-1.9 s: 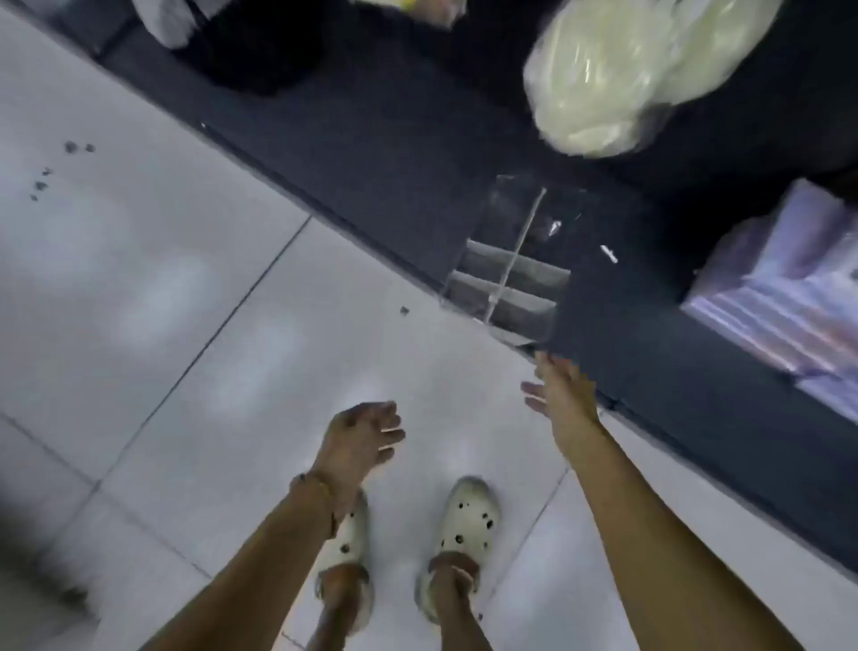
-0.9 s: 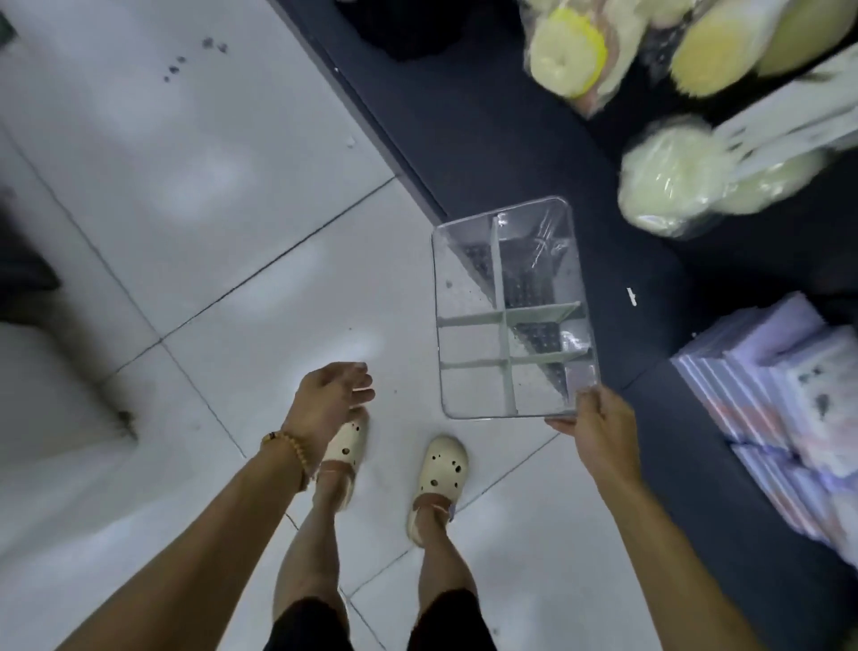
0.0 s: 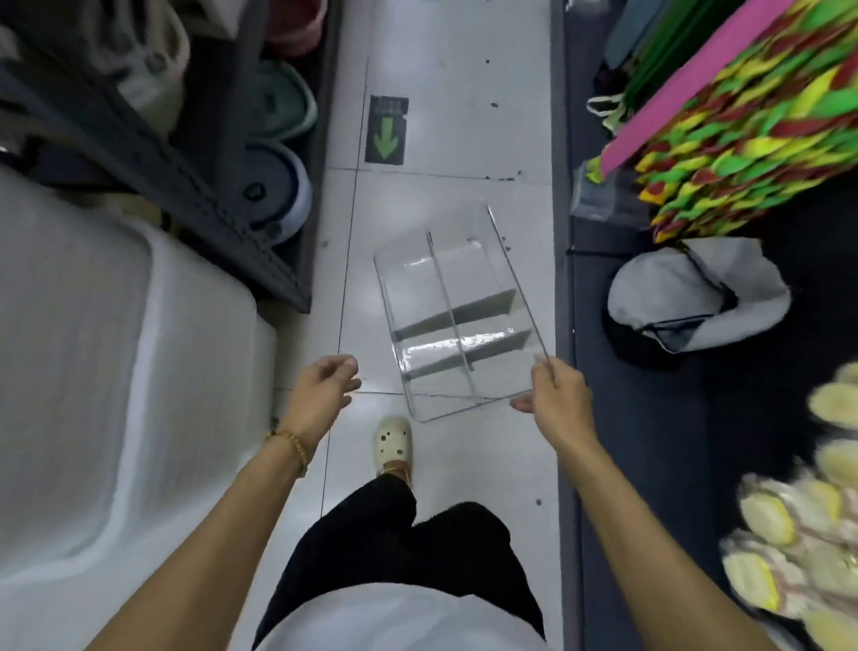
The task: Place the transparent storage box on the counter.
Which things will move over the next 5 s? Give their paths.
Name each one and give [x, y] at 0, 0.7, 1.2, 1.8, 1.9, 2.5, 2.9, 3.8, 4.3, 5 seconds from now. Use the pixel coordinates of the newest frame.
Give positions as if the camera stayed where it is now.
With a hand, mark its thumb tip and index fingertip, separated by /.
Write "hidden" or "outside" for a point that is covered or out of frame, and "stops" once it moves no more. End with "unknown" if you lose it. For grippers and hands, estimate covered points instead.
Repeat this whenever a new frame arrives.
transparent storage box with dividers: [459, 318] outside outside outside outside outside outside outside outside outside
left hand: [354, 361]/[358, 361] outside outside outside outside outside outside outside outside outside
right hand: [543, 358]/[527, 385] outside outside outside outside outside outside outside outside outside

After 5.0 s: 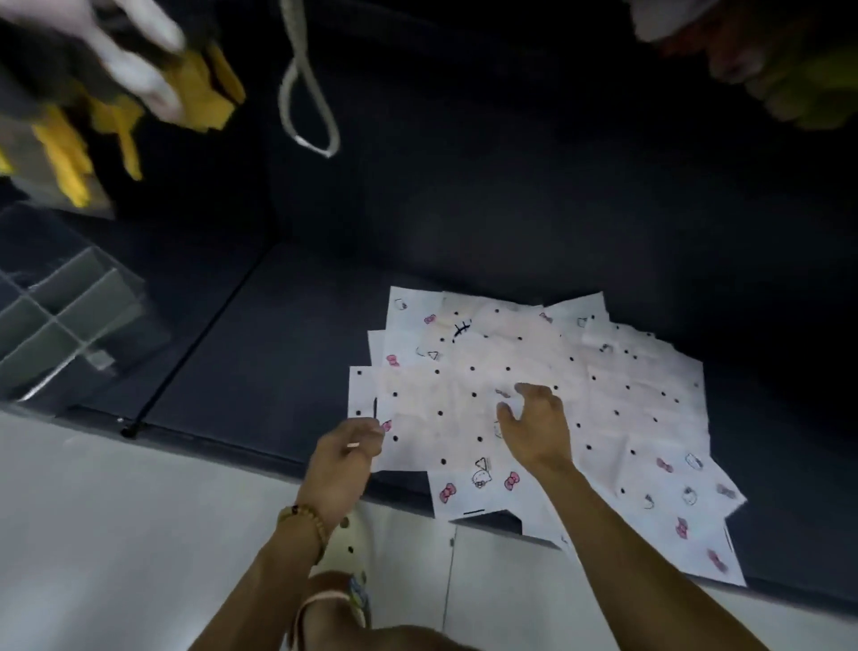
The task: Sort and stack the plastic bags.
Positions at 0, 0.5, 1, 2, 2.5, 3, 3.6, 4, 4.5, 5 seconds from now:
stack of small pink polka-dot bags: [436, 409] [427, 404] [322, 420] [436, 426] [458, 437] [457, 422] [472, 432] [469, 424] [438, 439] [421, 429]
left hand: [376, 436]/[388, 431] [413, 396]/[416, 402] [294, 425]/[286, 372] [410, 406]/[410, 398] [424, 425]/[430, 412] [448, 404]/[442, 404] [435, 435]/[441, 415] [453, 422]/[449, 408] [404, 440]/[409, 412] [408, 401]/[416, 400]
right hand: [505, 403]/[516, 386] [490, 364]/[491, 377] [402, 451]/[399, 406] [474, 391]/[470, 380] [551, 414]/[552, 407] [448, 441]/[450, 452] [599, 414]/[595, 408] [478, 460]/[469, 444] [542, 441]/[544, 436] [419, 398]/[415, 416]

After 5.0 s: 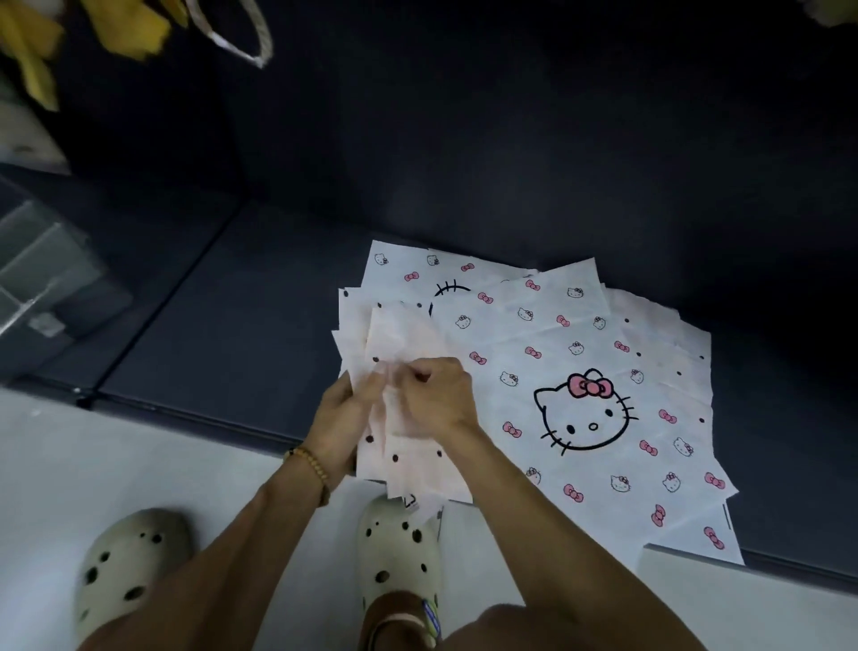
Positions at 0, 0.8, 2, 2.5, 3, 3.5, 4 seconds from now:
stack of small pink polka-dot bags: [399, 400] [263, 338] [200, 335] stops
stack of white Hello Kitty bags: [583, 409] [583, 409] [583, 409] [597, 410] [451, 448] [345, 449] [318, 427]
left hand: [385, 369]/[395, 368] [183, 331]/[167, 302] [345, 379]/[349, 370] [465, 416]/[469, 420] [362, 395]/[359, 378] [276, 416]/[279, 407] [268, 402]/[260, 394]
right hand: [400, 366]/[395, 386] [301, 340]/[325, 307] [466, 378]/[483, 359] [547, 424]/[548, 433] [478, 416]/[472, 415] [474, 367]/[469, 360] [517, 284]/[503, 295]

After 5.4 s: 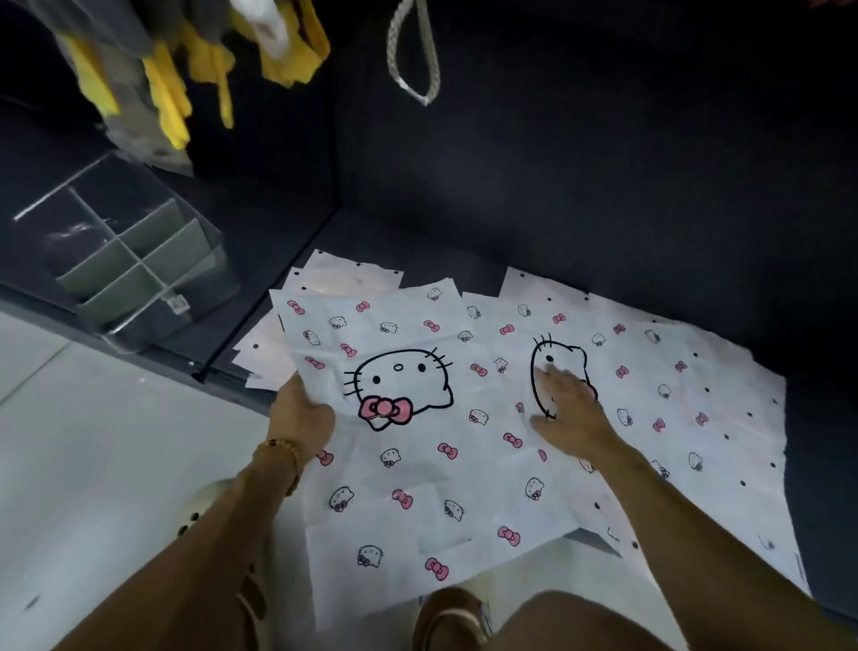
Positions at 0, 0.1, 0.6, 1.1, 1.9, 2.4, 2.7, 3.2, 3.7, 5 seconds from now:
stack of white Hello Kitty bags: [416, 436] [421, 438] [429, 429] [422, 415] [405, 426] [719, 473] outside outside outside outside
stack of large pink polka-dot bags: [737, 436] [737, 436] [737, 436] [737, 436] [737, 436] [737, 436] [737, 436] [737, 436] [737, 436] [648, 428]
left hand: [317, 411]/[326, 379] [319, 414]/[331, 383] [322, 411]/[337, 386] [355, 369]/[368, 377] [340, 420]/[346, 376] [537, 433]/[553, 401] [731, 519]/[758, 484] [847, 520]/[850, 484] [856, 511]/[830, 471] [534, 435]/[534, 408]
right hand: [535, 414]/[537, 371] [530, 427]/[528, 388] [577, 322]/[573, 348] [457, 308]/[452, 333] [491, 383]/[486, 381] [742, 433]/[738, 420] outside outside outside [607, 459]/[597, 459]

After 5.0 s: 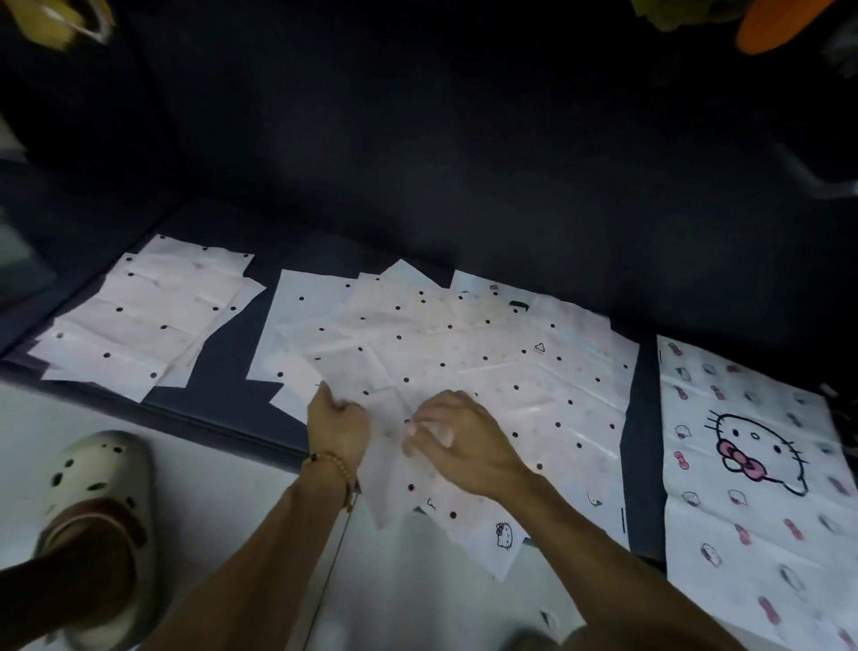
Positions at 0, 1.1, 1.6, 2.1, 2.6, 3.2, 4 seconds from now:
stack of large pink polka-dot bags: [436, 389] [272, 431] [254, 442] [225, 436] [185, 439] [205, 463] [195, 453]
left hand: [349, 409]/[356, 382] [293, 381]/[296, 392] [238, 432]/[217, 413] [216, 438]/[224, 424] [254, 392]/[255, 390] [193, 458]/[199, 426] [276, 423]/[265, 402]
right hand: [409, 426]/[411, 428] [334, 448]/[334, 462] [393, 378]/[388, 342] [393, 328]/[386, 344] [266, 446]/[281, 455] [399, 401]/[400, 387] [318, 380]/[299, 389]

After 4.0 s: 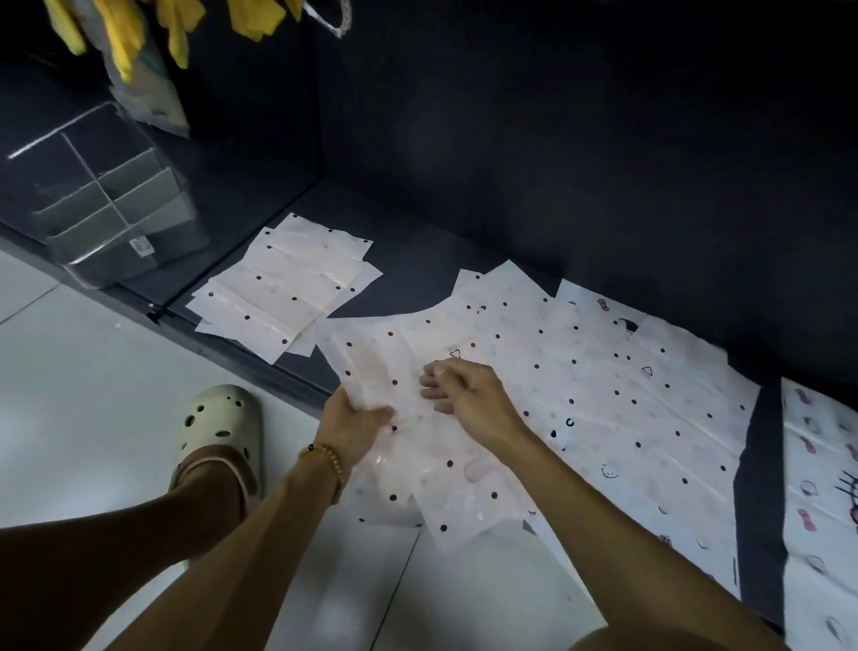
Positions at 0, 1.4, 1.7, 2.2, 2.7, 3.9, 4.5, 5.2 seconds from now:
stack of large pink polka-dot bags: [422, 423] [433, 438] [448, 441] [412, 445] [447, 440] [409, 430] [409, 429] [429, 390]
left hand: [394, 404]/[383, 382] [360, 435]/[367, 415] [408, 389]/[408, 393] [342, 435]/[344, 415] [376, 405]/[383, 400] [346, 438]/[359, 414] [359, 423]/[359, 393] [386, 380]/[385, 352]
right hand: [439, 369]/[422, 376] [559, 362]/[568, 386] [430, 445]/[437, 466] [544, 400]/[608, 387] [512, 379]/[501, 372] [603, 323]/[599, 323] [481, 376]/[487, 347] [480, 369]/[481, 371]

